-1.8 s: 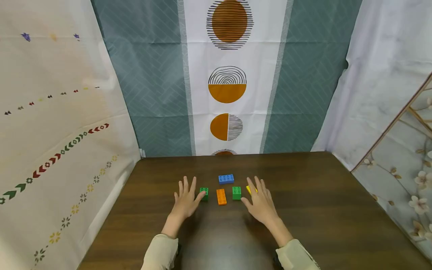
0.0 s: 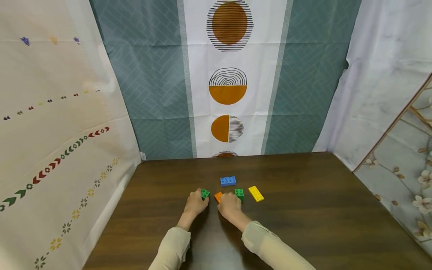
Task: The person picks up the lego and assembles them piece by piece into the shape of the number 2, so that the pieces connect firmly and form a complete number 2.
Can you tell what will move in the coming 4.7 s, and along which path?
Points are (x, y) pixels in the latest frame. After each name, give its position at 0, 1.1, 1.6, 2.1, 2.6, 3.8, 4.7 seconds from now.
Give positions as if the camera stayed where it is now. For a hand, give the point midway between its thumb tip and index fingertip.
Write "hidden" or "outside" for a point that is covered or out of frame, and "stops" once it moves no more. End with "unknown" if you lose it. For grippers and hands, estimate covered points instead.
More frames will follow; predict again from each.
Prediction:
orange rectangular lego brick: (219, 197) (238, 219) (238, 230) (238, 229) (239, 230) stops
green square lego brick: (205, 194) (220, 207) (225, 218) (227, 219) (234, 222) stops
left hand: (203, 195) (220, 209) (225, 220) (228, 221) (234, 225) stops
right hand: (220, 204) (240, 223) (240, 232) stops

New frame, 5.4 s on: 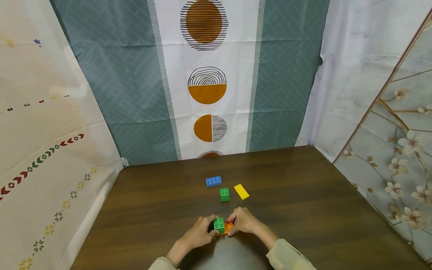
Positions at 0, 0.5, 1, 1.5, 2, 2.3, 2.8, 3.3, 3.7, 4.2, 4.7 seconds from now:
blue rectangular lego brick: (213, 181) (213, 181) (213, 181) (214, 181) (213, 181) (213, 181) (212, 181) (207, 185) (207, 183) (216, 200) (221, 217)
left hand: (219, 228) (218, 211) (213, 188) (209, 180) (207, 181) (208, 183) (206, 184) (200, 188) (202, 186) (209, 201) (216, 219)

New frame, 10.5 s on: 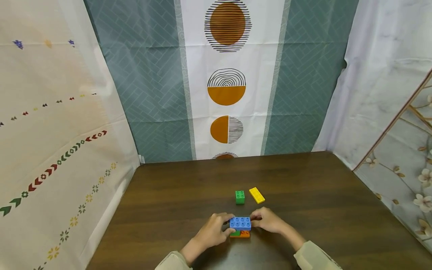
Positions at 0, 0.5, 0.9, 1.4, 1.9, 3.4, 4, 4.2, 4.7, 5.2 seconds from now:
green square lego brick: (240, 197) (240, 197) (240, 197) (239, 197) (242, 199) (248, 215) (247, 217) stops
right hand: (246, 225) (247, 198) (239, 196) (235, 196) (238, 199) (243, 214) (241, 218) (240, 218) stops

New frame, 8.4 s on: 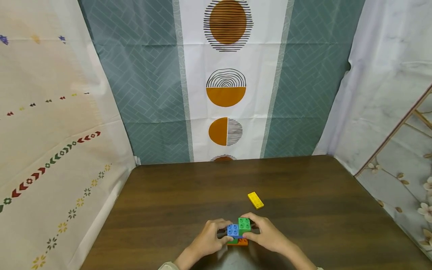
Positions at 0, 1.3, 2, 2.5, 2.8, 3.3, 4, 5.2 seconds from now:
flat yellow lego brick: (256, 200) (256, 200) (254, 198) (254, 198) (255, 199) (256, 200) (252, 199) (241, 218)
right hand: (238, 228) (257, 196) (253, 201) (254, 203) (255, 203) (255, 203) (251, 202) (240, 220)

